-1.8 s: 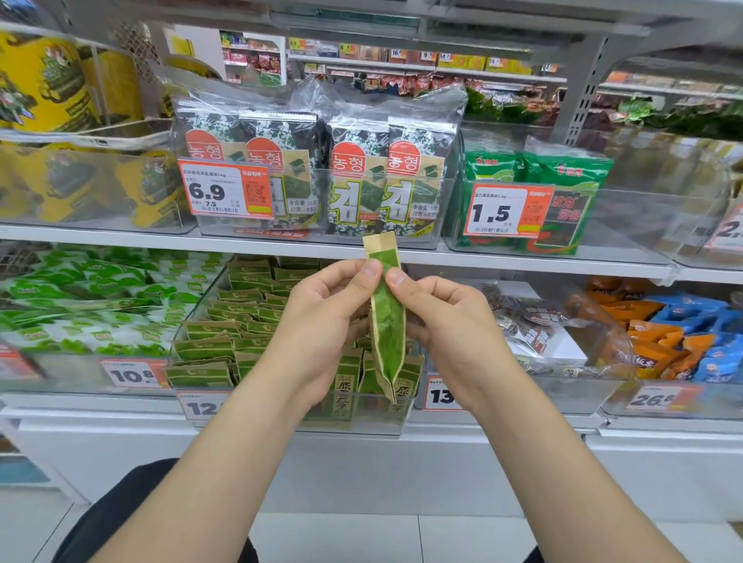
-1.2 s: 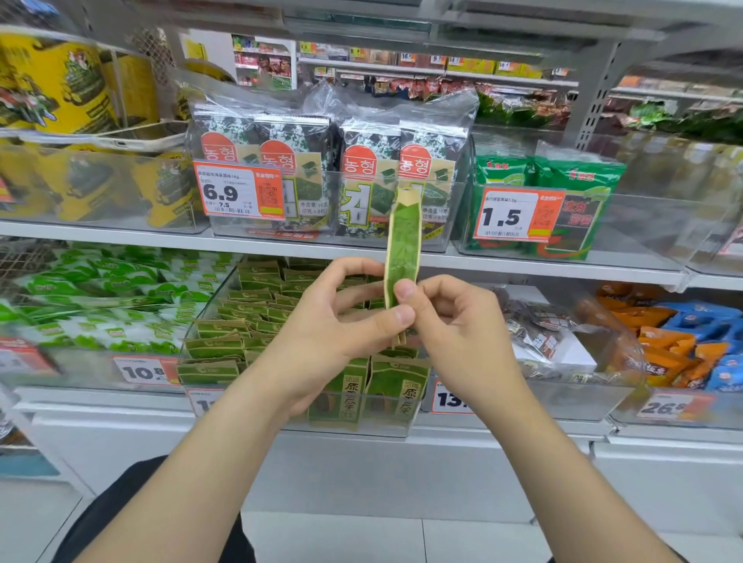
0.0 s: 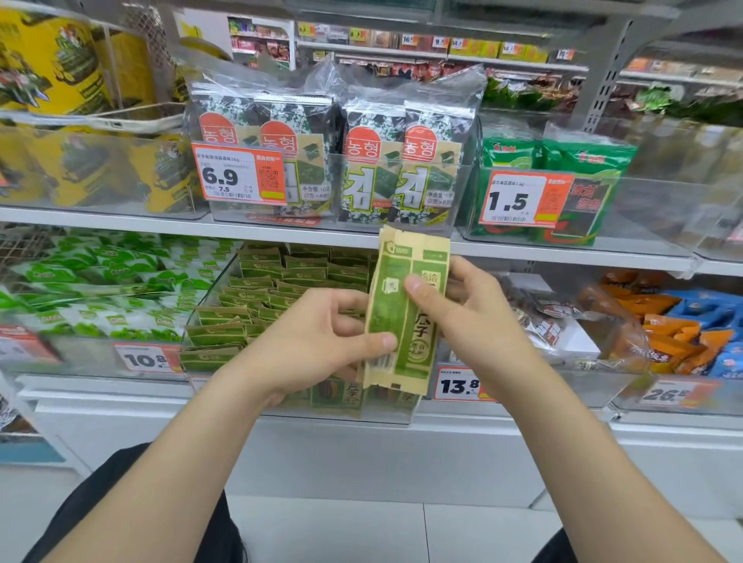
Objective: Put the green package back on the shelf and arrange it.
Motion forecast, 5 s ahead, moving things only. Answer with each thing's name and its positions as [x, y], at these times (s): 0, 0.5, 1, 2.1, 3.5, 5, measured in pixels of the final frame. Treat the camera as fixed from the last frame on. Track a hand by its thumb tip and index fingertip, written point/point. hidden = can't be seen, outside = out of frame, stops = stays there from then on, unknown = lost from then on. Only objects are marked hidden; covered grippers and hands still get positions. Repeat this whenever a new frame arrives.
green sunflower seed packet: [406, 311] [405, 311] [413, 322] [403, 273] [398, 332] [424, 314]
left hand: [394, 339]/[397, 316] [381, 296]/[401, 305] [373, 274]/[397, 312] [374, 293]/[395, 280] [394, 324]/[380, 314] [364, 311]/[389, 321]
right hand: [413, 281]/[413, 270] [459, 248]/[423, 257] [436, 266]/[431, 271] [424, 276]/[425, 266] [388, 277]/[401, 297] [447, 289]/[441, 298]

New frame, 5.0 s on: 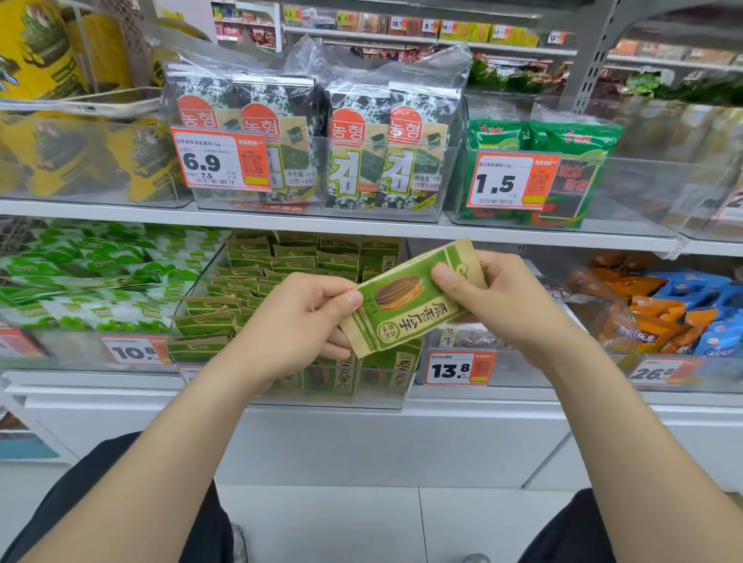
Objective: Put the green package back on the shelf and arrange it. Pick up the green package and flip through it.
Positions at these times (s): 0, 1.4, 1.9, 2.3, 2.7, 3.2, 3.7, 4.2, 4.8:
green sunflower seed packet: [412, 298] [417, 252] [416, 254] [414, 254] [411, 254] [412, 254] [384, 265] [369, 274] hidden
left hand: [352, 296]/[378, 306] [364, 294]/[371, 286] [366, 291]/[383, 292] [390, 330]/[391, 299] [371, 297]/[383, 295] [375, 301]/[380, 302] [392, 311]/[377, 309] [381, 314]/[351, 294] [382, 311]/[350, 300]
right hand: [435, 272]/[429, 282] [432, 261]/[427, 253] [434, 260]/[423, 251] [432, 261]/[422, 251] [431, 262]/[419, 250] [433, 262]/[423, 257] [411, 276]/[393, 248] [389, 274]/[370, 258] [369, 302]/[373, 286]

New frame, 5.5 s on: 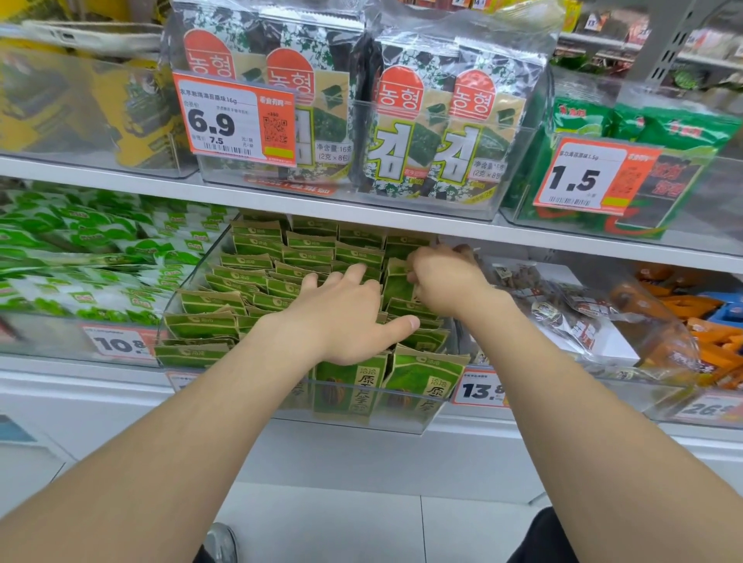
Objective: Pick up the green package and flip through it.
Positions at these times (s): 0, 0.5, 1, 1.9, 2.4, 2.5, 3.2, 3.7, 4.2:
green sunflower seed packet: hidden hidden [400, 281] [396, 280] [438, 280] [440, 280] [413, 232] [442, 222] [450, 231]
left hand: [417, 318]/[374, 291] [417, 320]/[373, 303] [420, 315]/[378, 293] [368, 222]/[373, 216] [466, 227]/[447, 223] [456, 227]/[453, 222] [404, 190]/[414, 212] [424, 293]/[418, 217] [420, 265]/[444, 238]
right hand: [423, 280]/[418, 276] [407, 254]/[404, 254] [409, 266]/[412, 269] [432, 232]/[417, 221] [471, 212]/[448, 236] [473, 215]/[457, 251] [409, 270]/[440, 274] [455, 235]/[437, 280] [443, 256]/[458, 217]

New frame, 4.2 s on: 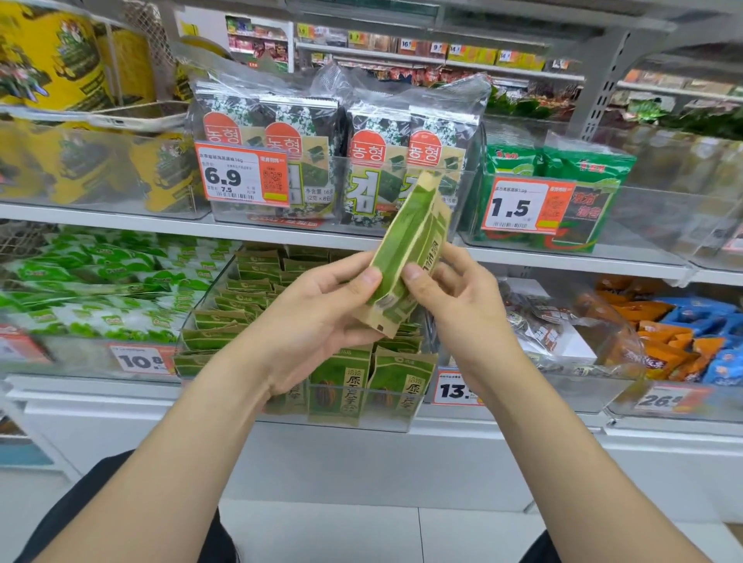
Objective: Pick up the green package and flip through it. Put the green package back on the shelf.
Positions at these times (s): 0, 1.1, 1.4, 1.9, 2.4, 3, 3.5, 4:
green sunflower seed packet: [407, 253] [375, 331] [374, 326] [359, 272] [385, 246] [414, 283] [413, 316] [384, 273]
left hand: [383, 279]/[403, 258] [381, 264]/[373, 267] [372, 262]/[378, 271] [352, 240]/[354, 244] [381, 297]/[370, 274] [390, 300]/[399, 296] [386, 321]/[405, 303] [359, 283]/[376, 278]
right hand: [405, 272]/[417, 242] [391, 278]/[390, 293] [397, 269]/[391, 289] [363, 317]/[390, 289] [394, 274]/[386, 300] [404, 275]/[419, 257] [451, 253]/[419, 262] [402, 271]/[390, 304]

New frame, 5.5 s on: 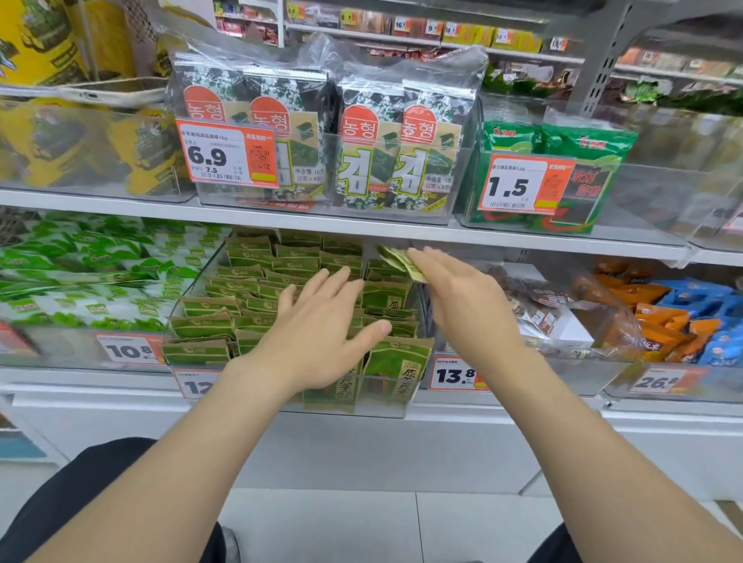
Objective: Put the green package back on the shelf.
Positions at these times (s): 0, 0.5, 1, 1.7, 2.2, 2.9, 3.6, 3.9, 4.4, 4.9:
green sunflower seed packet: [404, 263] [374, 269] hidden hidden hidden hidden hidden hidden hidden hidden
left hand: [389, 319]/[364, 278] [384, 325]/[363, 291] [383, 327]/[357, 294] [388, 339]/[350, 288] [382, 336]/[350, 307] [381, 338]/[350, 304] [381, 338]/[356, 307] [382, 337]/[357, 306] [387, 345]/[357, 303] [386, 353]/[357, 286]
right hand: [442, 296]/[415, 254] [388, 265]/[388, 257] [360, 278]/[375, 256] [377, 295]/[388, 295] [384, 291]/[380, 269] [381, 292]/[373, 260] [395, 296]/[394, 293] [408, 284]/[405, 277] [383, 335]/[384, 312] [388, 303]/[392, 304]

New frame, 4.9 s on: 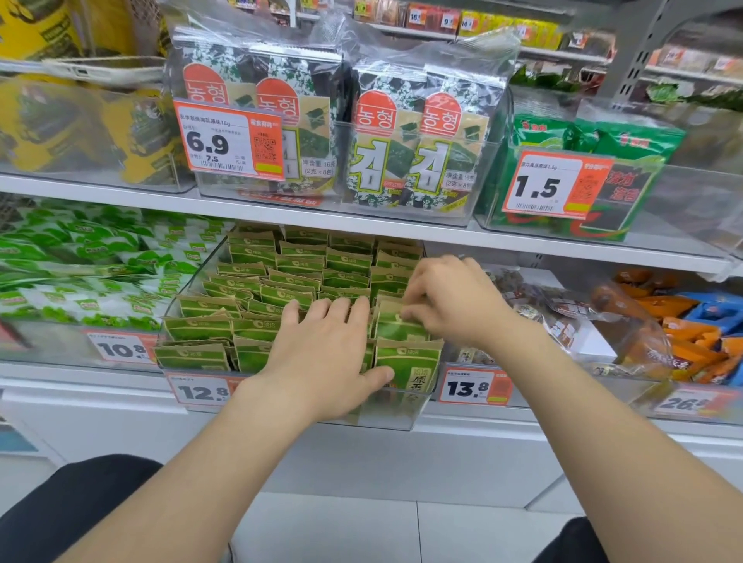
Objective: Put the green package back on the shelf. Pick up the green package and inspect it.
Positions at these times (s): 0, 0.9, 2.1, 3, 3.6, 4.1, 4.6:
green sunflower seed packet: [406, 378] [406, 378] [406, 378] [406, 378] [406, 378] [406, 370] [403, 348]
left hand: [396, 364]/[366, 289] [396, 362]/[372, 297] [391, 363]/[381, 328] [390, 364]/[370, 330] [390, 359]/[374, 333] [397, 347]/[372, 334] [396, 343]/[355, 296]
right hand: [398, 309]/[402, 309] [402, 337]/[410, 335] [394, 325]/[391, 295] [403, 290]/[402, 263] [416, 296]/[398, 271] [401, 332]/[403, 323] [399, 313]/[396, 301]

